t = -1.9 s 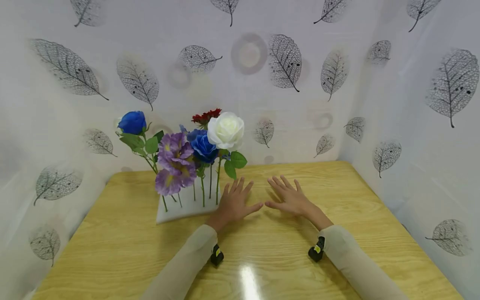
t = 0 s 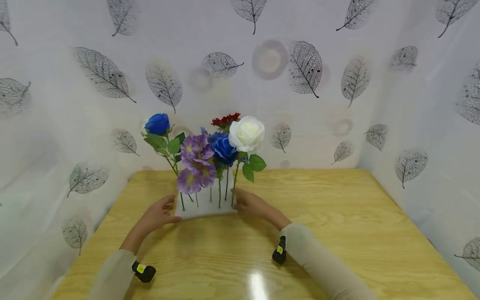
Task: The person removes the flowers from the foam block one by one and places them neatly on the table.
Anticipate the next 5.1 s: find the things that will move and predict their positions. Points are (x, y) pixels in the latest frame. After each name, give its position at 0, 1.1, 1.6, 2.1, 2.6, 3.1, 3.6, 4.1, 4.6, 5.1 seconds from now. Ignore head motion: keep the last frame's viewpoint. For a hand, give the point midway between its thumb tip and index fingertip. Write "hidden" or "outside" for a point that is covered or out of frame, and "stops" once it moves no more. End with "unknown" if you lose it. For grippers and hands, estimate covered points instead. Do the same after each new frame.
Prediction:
large white rose: (245, 147) (231, 150) (231, 150) (233, 151) (234, 151) (233, 151) (231, 152) (229, 152) (231, 154) (225, 151)
open blue rose: (223, 157) (211, 158) stops
right hand: (232, 196) (220, 201) (221, 196) (224, 184) (222, 189) (222, 191) (220, 192) stops

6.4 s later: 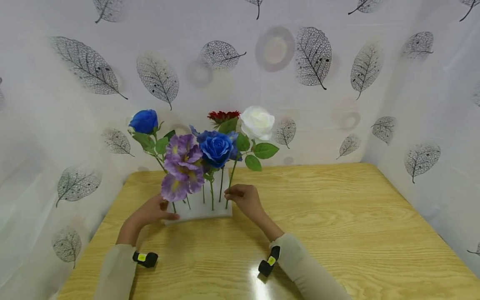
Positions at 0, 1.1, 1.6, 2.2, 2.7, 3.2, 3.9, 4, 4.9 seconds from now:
large white rose: (250, 137) (251, 136) (243, 137) (254, 137) (231, 145) (235, 138) (226, 127) (226, 127) (234, 135)

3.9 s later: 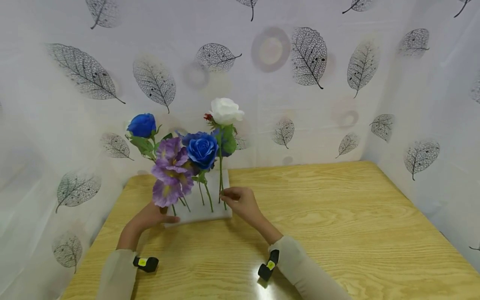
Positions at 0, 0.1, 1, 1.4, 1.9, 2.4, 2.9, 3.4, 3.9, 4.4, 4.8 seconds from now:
large white rose: (223, 129) (223, 128) (232, 137) (225, 128) (219, 149) (225, 127) (237, 120) (255, 114) (257, 127) (252, 149) (247, 159)
right hand: (220, 196) (220, 196) (219, 195) (219, 194) (220, 196) (221, 192) (224, 187) (236, 182) (252, 195) (258, 213) (255, 221)

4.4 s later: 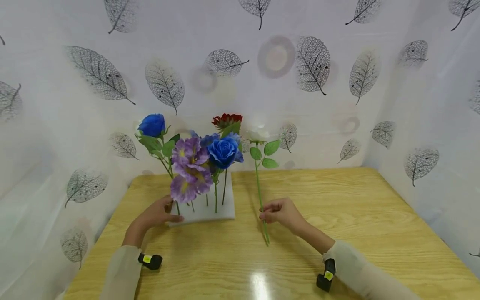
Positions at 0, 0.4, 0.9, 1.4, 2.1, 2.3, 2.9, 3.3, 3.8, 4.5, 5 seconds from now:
large white rose: (257, 152) (251, 161) (247, 169) (242, 178) (242, 184) (242, 185) (242, 185) (242, 185) (242, 180) stops
right hand: (261, 214) (258, 222) (255, 228) (251, 232) (250, 234) (250, 234) (250, 233) (249, 226) (225, 197) (214, 199) (213, 199)

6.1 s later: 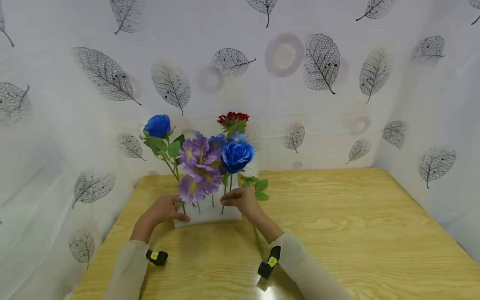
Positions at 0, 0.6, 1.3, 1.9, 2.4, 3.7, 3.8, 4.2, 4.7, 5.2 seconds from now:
open blue rose: (235, 165) (238, 163) (227, 167) (234, 167) (236, 166) (242, 165) (240, 167) (233, 167) (229, 173) (224, 173)

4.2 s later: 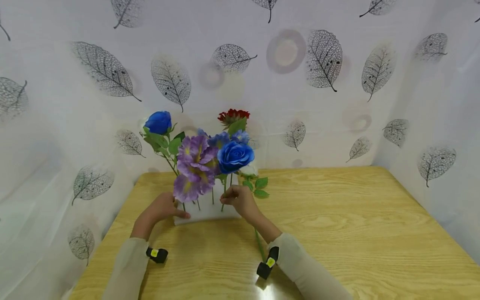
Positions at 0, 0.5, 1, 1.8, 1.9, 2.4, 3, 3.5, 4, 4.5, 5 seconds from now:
open blue rose: (233, 165) (229, 170) (225, 171) (226, 165) (223, 166) (220, 172) (229, 164) (225, 163) (233, 162) (237, 157) (228, 147)
left hand: (187, 210) (187, 208) (186, 198) (186, 195) (185, 196) (186, 196) (189, 203) (187, 196) stops

